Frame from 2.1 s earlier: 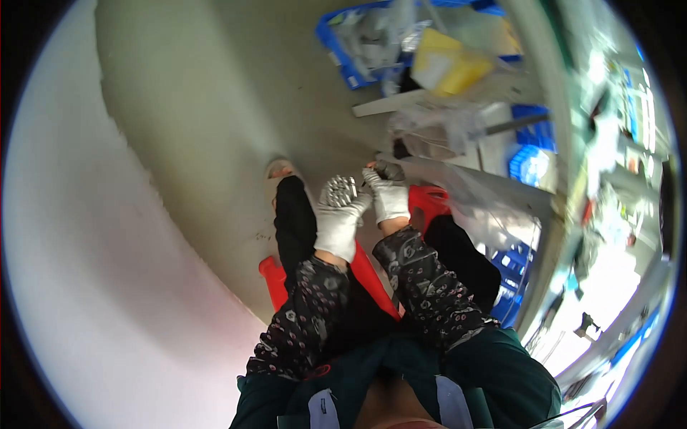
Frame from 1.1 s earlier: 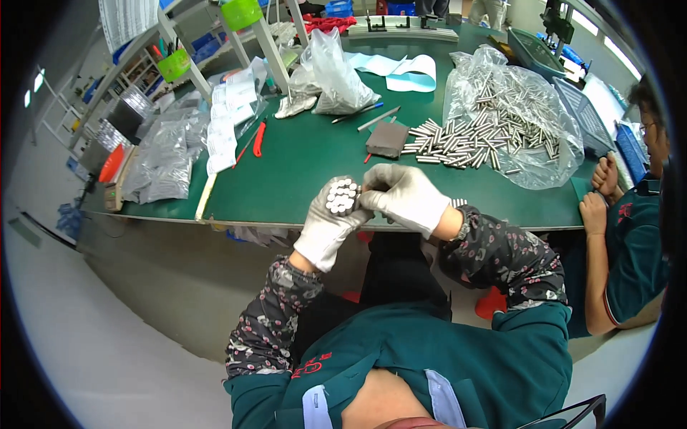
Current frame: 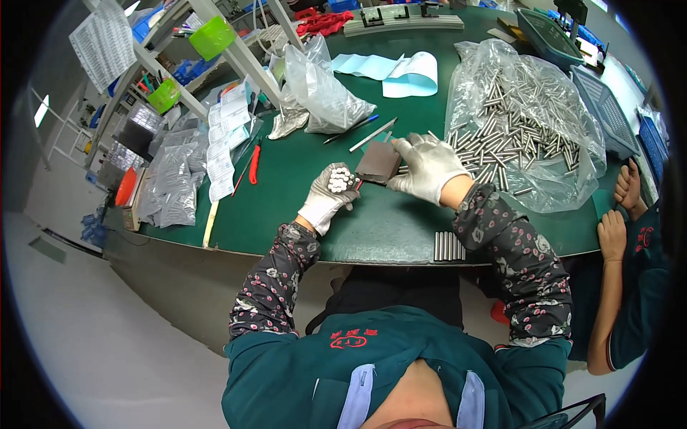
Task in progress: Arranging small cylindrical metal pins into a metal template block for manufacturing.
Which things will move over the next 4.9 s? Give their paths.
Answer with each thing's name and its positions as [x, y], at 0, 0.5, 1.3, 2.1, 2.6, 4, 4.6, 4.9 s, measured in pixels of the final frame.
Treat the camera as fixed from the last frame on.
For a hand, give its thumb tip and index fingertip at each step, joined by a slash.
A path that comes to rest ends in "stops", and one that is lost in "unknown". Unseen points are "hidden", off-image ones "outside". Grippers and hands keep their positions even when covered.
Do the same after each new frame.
large bundle of metal pins: [340, 179] [348, 183] [348, 183] [351, 168] [325, 169] [346, 195] [346, 192] [339, 188]
left hand: [358, 197]/[349, 170] [366, 196]/[359, 177] [366, 198]/[361, 176] [374, 185]/[322, 140] [338, 164]/[328, 147] [363, 204]/[328, 151] [363, 202]/[351, 163] [355, 197]/[345, 174]
right hand: [395, 182]/[401, 149] [384, 182]/[386, 141] [345, 193]/[368, 149] [359, 149]/[354, 156] [362, 155]/[338, 163] [351, 174]/[339, 174] [350, 169]/[338, 174] [351, 174]/[340, 181]

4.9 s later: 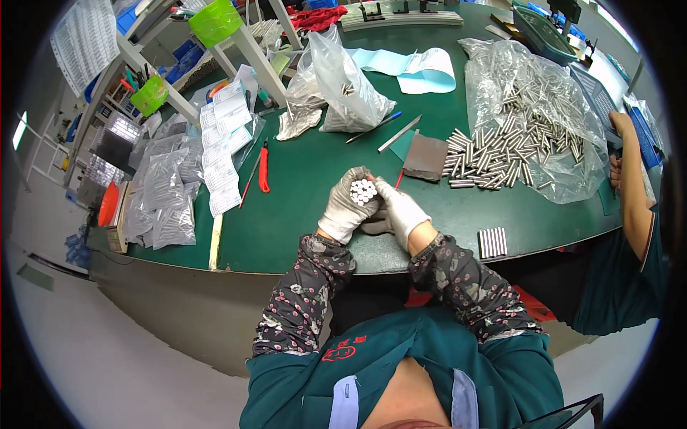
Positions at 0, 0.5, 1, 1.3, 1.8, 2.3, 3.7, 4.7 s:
large bundle of metal pins: [363, 191] [368, 194] [351, 196] stops
left hand: [380, 199]/[369, 175] [383, 204]/[374, 167] [371, 207]/[356, 161] [368, 205]/[353, 158] [368, 201]/[348, 152] [367, 208]/[343, 154] stops
right hand: [380, 175]/[364, 183] [379, 187]/[376, 185] [361, 184]/[361, 184] [358, 184]/[360, 183] [360, 191]/[362, 192] [358, 188]/[360, 186] [377, 170]/[372, 168] [378, 166]/[382, 168]

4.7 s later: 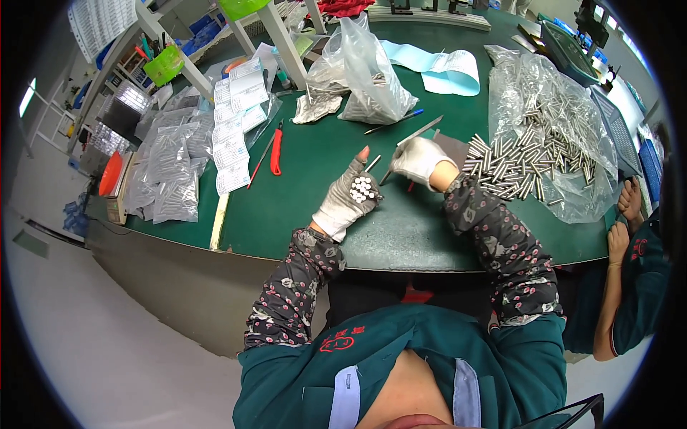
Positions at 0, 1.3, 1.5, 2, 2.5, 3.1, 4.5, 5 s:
single metal pin: hidden hidden hidden hidden [390, 187] hidden [379, 196] hidden
left hand: [378, 207]/[364, 149] [363, 159]/[373, 160] [361, 159]/[375, 160] [370, 166]/[370, 149] [377, 199]/[360, 146] [377, 196]/[364, 159] [379, 207]/[358, 144] [381, 191]/[362, 142]
right hand: [394, 162]/[398, 163] [375, 185]/[372, 180] [373, 185]/[375, 181] [368, 182]/[372, 182] [399, 167]/[401, 169] [375, 184]/[374, 187] [388, 178]/[383, 174] [362, 179]/[364, 177]

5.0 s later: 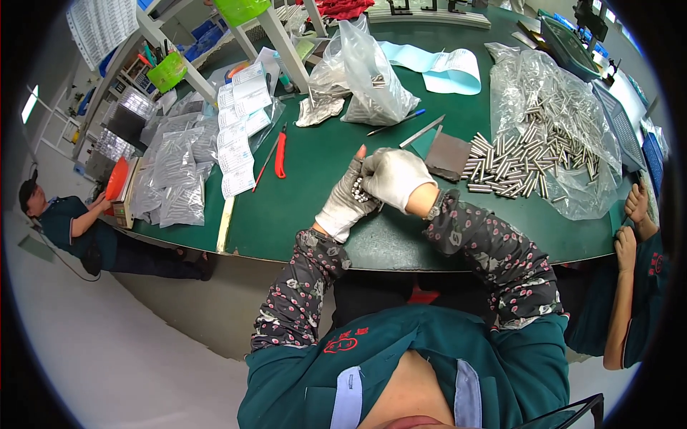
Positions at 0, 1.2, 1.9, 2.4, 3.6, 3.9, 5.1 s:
left hand: [385, 191]/[365, 144] [383, 194]/[360, 142] [385, 203]/[364, 146] [380, 182]/[364, 147] [371, 210]/[346, 155] [370, 209]/[349, 157] [369, 210]/[344, 155]
right hand: [365, 180]/[367, 178] [370, 178]/[374, 174] [377, 196]/[377, 184] [374, 195]/[371, 184] [358, 203]/[356, 190] [358, 206]/[358, 194] [384, 182]/[385, 177]

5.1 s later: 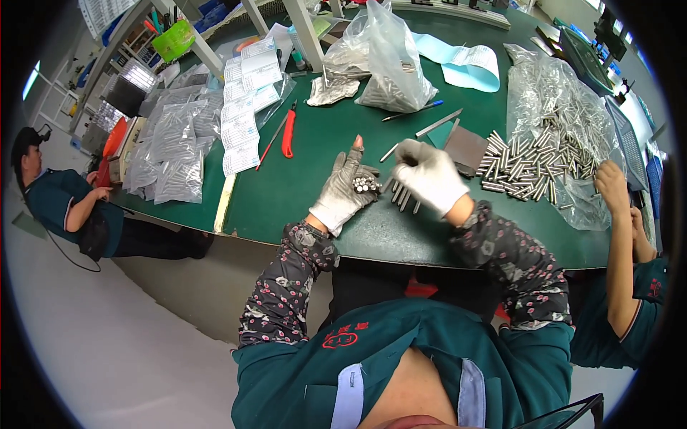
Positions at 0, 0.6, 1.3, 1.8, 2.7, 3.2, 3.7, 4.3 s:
left hand: [376, 198]/[354, 139] [376, 203]/[356, 141] [376, 204]/[362, 141] [375, 200]/[353, 140] [375, 199]/[350, 136] [370, 198]/[356, 138] [367, 199]/[341, 136] [369, 198]/[343, 142]
right hand: [397, 170]/[397, 166] [389, 185]/[393, 174] [427, 193]/[430, 190] [366, 189]/[365, 177] [393, 169]/[393, 166] [409, 189]/[409, 180] [361, 186]/[358, 177] [360, 192]/[359, 182]

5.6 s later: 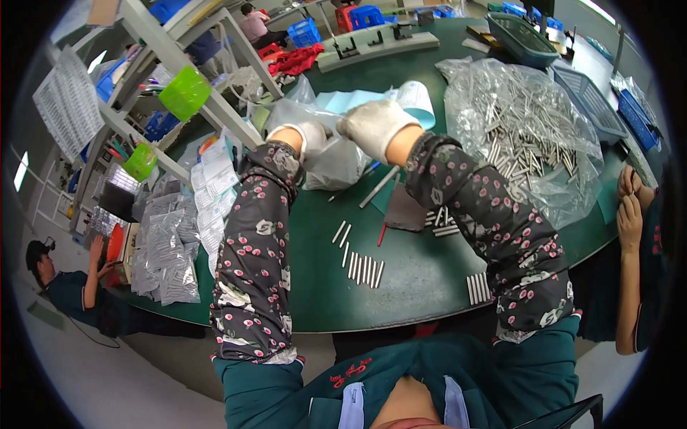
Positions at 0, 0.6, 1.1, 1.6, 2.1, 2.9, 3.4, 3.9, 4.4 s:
small bunch of metal pins: [479, 287] [479, 287] [489, 283] [462, 272] [404, 263] [400, 263] [399, 265] [367, 267] [341, 271]
single metal pin: hidden hidden hidden hidden hidden hidden hidden [416, 252] [386, 265]
left hand: [339, 144]/[343, 135] [411, 268]/[440, 257] [457, 295]/[484, 273] [453, 278]/[465, 257] [408, 269]/[407, 243] [409, 264]/[404, 242] [409, 264]/[407, 243] [381, 265]/[377, 250] [356, 266]/[350, 255]
right hand: [362, 132]/[355, 130] [503, 261]/[502, 256] [513, 250]/[507, 245] [495, 252]/[492, 246] [410, 267]/[410, 254] [405, 267]/[408, 254] [410, 266]/[411, 255] [419, 238]/[419, 236] [395, 249]/[391, 236]

